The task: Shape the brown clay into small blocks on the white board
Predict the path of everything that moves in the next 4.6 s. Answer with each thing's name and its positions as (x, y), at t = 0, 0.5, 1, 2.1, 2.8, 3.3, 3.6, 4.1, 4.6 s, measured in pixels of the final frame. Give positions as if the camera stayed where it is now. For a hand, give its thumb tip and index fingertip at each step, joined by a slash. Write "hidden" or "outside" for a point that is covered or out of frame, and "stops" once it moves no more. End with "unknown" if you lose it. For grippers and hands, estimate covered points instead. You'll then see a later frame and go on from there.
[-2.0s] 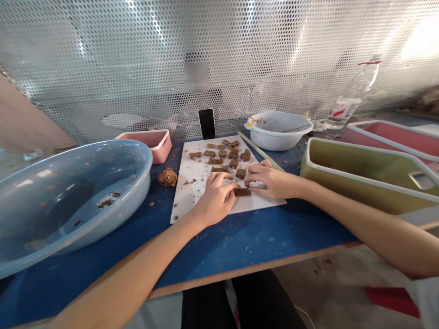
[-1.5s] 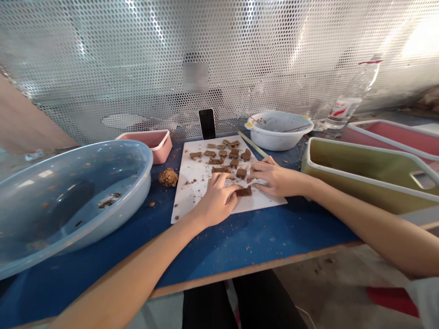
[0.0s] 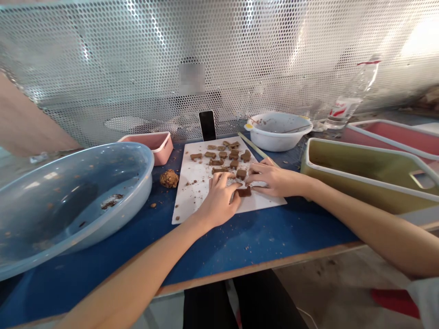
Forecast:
left hand: (237, 193)/(243, 189) (236, 192)/(241, 190) (235, 192)/(241, 191) (229, 191)/(228, 189) (234, 183)/(228, 190) (245, 188)/(241, 190) (232, 181)/(235, 169) (226, 182)/(232, 174) (226, 182)/(232, 175)
right hand: (252, 187)/(247, 186) (249, 188)/(246, 188) (245, 188)/(250, 190) (245, 182)/(251, 183) (247, 177)/(251, 180) (242, 189)/(237, 188) (249, 173)/(250, 178) (248, 179)/(247, 183) (248, 182)/(247, 186)

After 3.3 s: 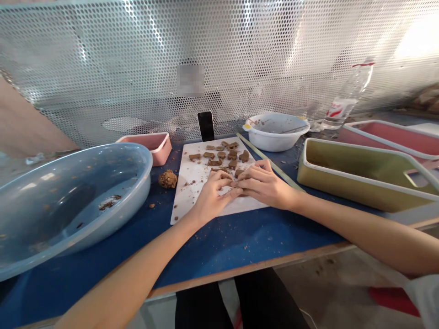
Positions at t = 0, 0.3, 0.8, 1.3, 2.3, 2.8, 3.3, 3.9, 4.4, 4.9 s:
left hand: (243, 188)/(239, 190) (231, 181)/(234, 169) (225, 182)/(230, 174) (224, 182)/(230, 175) (225, 183)/(231, 176) (224, 184)/(231, 177) (226, 184)/(232, 179) (244, 187)/(245, 190) (245, 195)/(244, 191) (248, 192)/(239, 199)
right hand: (241, 189)/(236, 188) (247, 173)/(248, 178) (246, 179)/(246, 183) (246, 182)/(246, 186) (246, 184)/(240, 183) (246, 181)/(242, 173) (246, 180)/(242, 175) (245, 191)/(236, 184) (244, 195)/(238, 185) (245, 195)/(237, 189)

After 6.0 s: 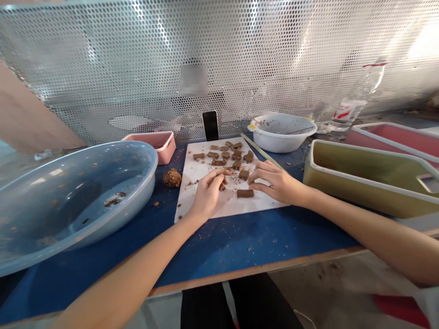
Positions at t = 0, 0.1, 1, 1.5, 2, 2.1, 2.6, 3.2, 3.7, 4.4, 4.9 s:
left hand: (222, 175)/(230, 176) (222, 176)/(231, 177) (224, 180)/(232, 181) (225, 181)/(233, 181) (225, 181)/(233, 182) (224, 182)/(232, 181) (225, 182)/(233, 182) (240, 200)/(250, 199) stops
right hand: (250, 184)/(251, 186) (250, 184)/(249, 184) (255, 191)/(250, 193) (256, 192)/(252, 193) (253, 193)/(250, 191) (252, 193)/(249, 190) (255, 192)/(252, 192) stops

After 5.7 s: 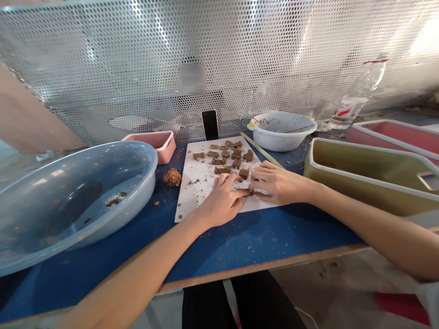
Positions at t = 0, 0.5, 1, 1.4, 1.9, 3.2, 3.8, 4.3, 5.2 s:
left hand: (239, 196)/(252, 195) (240, 197)/(252, 196) (239, 195)/(251, 194) (238, 194)/(248, 193) (236, 191)/(243, 194) stops

